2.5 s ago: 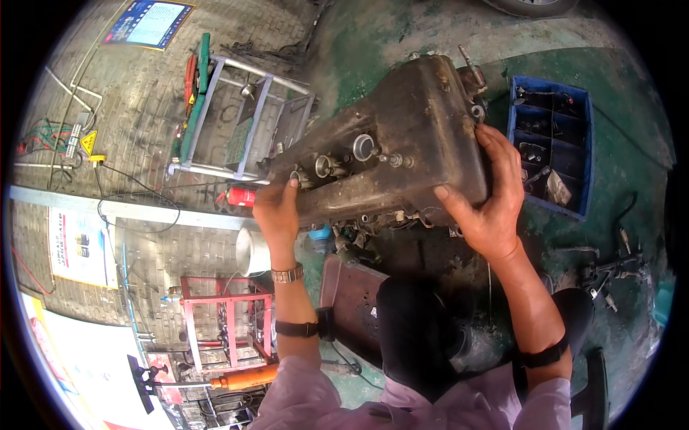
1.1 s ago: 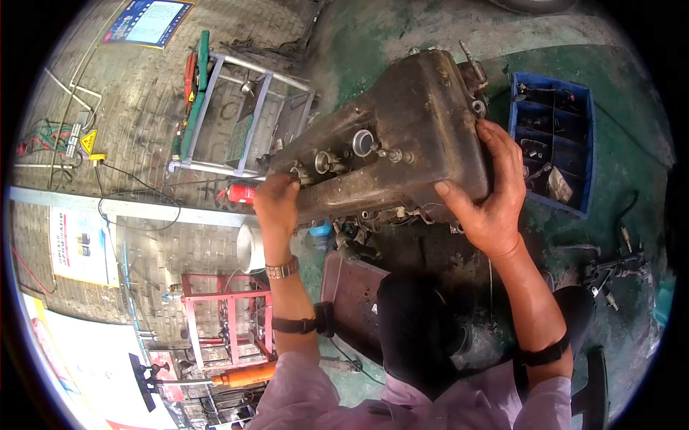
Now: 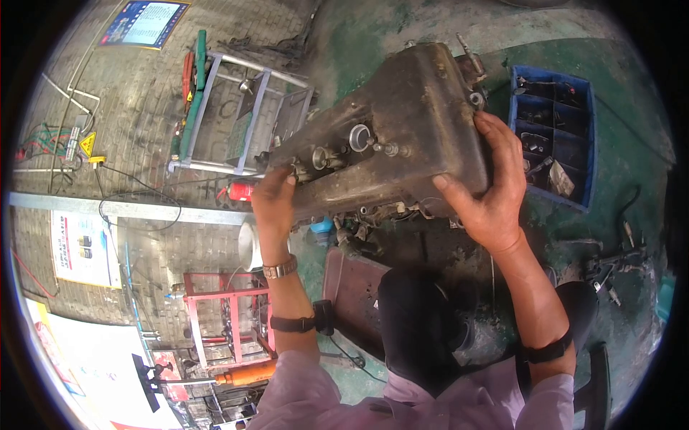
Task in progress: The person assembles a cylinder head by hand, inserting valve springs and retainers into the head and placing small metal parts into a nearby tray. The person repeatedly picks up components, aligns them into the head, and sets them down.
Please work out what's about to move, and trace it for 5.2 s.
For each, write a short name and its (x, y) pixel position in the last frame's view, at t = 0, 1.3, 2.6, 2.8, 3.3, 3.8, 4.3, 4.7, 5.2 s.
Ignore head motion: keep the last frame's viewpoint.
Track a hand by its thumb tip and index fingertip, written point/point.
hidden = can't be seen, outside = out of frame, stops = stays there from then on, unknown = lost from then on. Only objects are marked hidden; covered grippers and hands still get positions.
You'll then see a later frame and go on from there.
left hand: (293, 177)/(289, 171) (293, 175)/(286, 177) (292, 175)/(286, 176) (293, 180)/(288, 175) (295, 174)/(289, 179) (295, 174)/(290, 171) (264, 176)/(262, 182) (276, 179)/(271, 184) (280, 185)/(272, 186)
right hand: (442, 177)/(480, 118) (440, 176)/(479, 119) (440, 177)/(479, 120) (440, 176)/(479, 120) (448, 172)/(482, 119) (449, 170)/(485, 115) stops

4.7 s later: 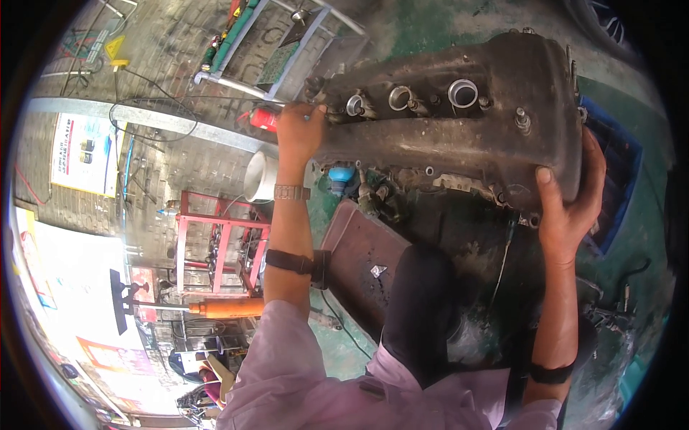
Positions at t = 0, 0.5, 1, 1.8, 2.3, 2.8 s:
left hand: (323, 110)/(313, 114) (325, 117)/(316, 116) (360, 103)/(348, 105) (373, 97)/(362, 97) (421, 94)/(404, 102) (436, 88)/(422, 98)
right hand: (539, 165)/(584, 131) (540, 163)/(583, 130) (537, 164)/(583, 129) (538, 164)/(581, 131) (573, 162)/(600, 127) (532, 102)/(548, 82)

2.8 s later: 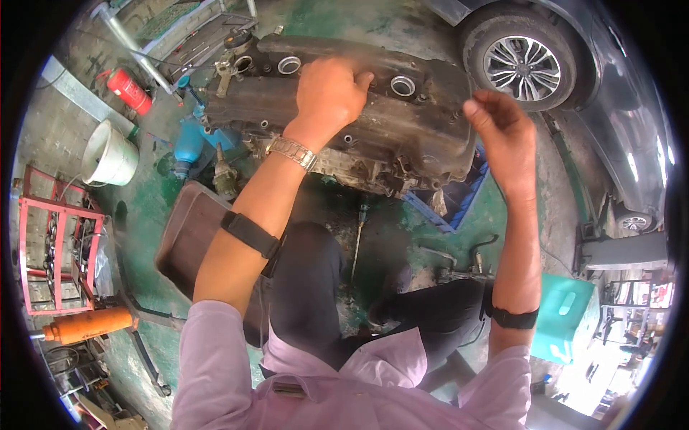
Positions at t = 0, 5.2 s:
left hand: (371, 76)/(350, 79) (261, 52)/(249, 47)
right hand: (463, 107)/(471, 99) (517, 227)/(510, 227)

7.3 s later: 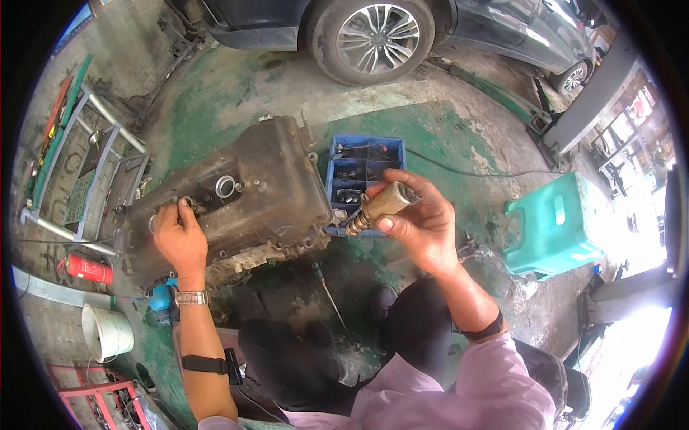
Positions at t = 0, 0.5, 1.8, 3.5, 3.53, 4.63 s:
cylindrical metal solenoid valve: (382, 205) (373, 216) (421, 208) (426, 244) (426, 244) (409, 210)
right hand: (379, 225)/(387, 170) (382, 217)/(373, 175) (415, 179)/(371, 192) (404, 201)/(361, 232) (404, 200)/(362, 232) (416, 179)/(366, 185)

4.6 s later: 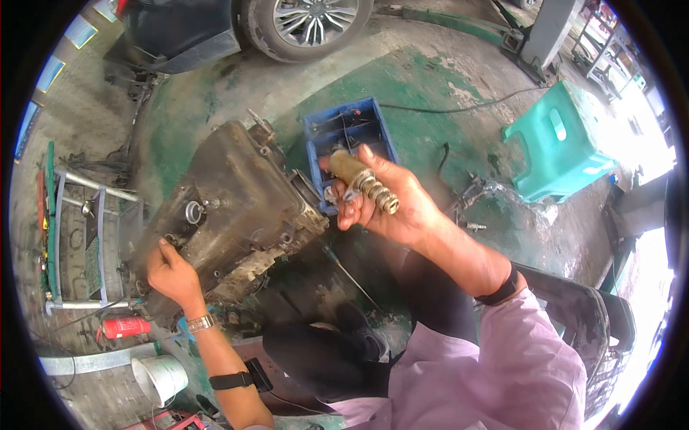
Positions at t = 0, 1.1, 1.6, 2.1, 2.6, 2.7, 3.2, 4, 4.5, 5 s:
cylindrical metal solenoid valve: (360, 178) (443, 229) (441, 192) (441, 192) (441, 192) (441, 192) hidden hidden hidden hidden
left hand: (162, 241)/(165, 245) (146, 249)/(141, 251) (158, 249)/(162, 259) (171, 234)/(167, 243) (177, 231)/(175, 242) (181, 234)/(179, 244) (187, 229)/(184, 236) (168, 231)/(178, 238) (136, 266)/(154, 236) (178, 231)/(174, 226)
right hand: (370, 138)/(323, 162) (437, 238)/(437, 242) (452, 203)/(458, 207) (374, 138)/(378, 122) (276, 161)/(285, 126) (277, 158)/(288, 125) (254, 161)/(255, 132) (247, 204)/(231, 177) (251, 200)/(234, 175) (252, 196)/(239, 176)

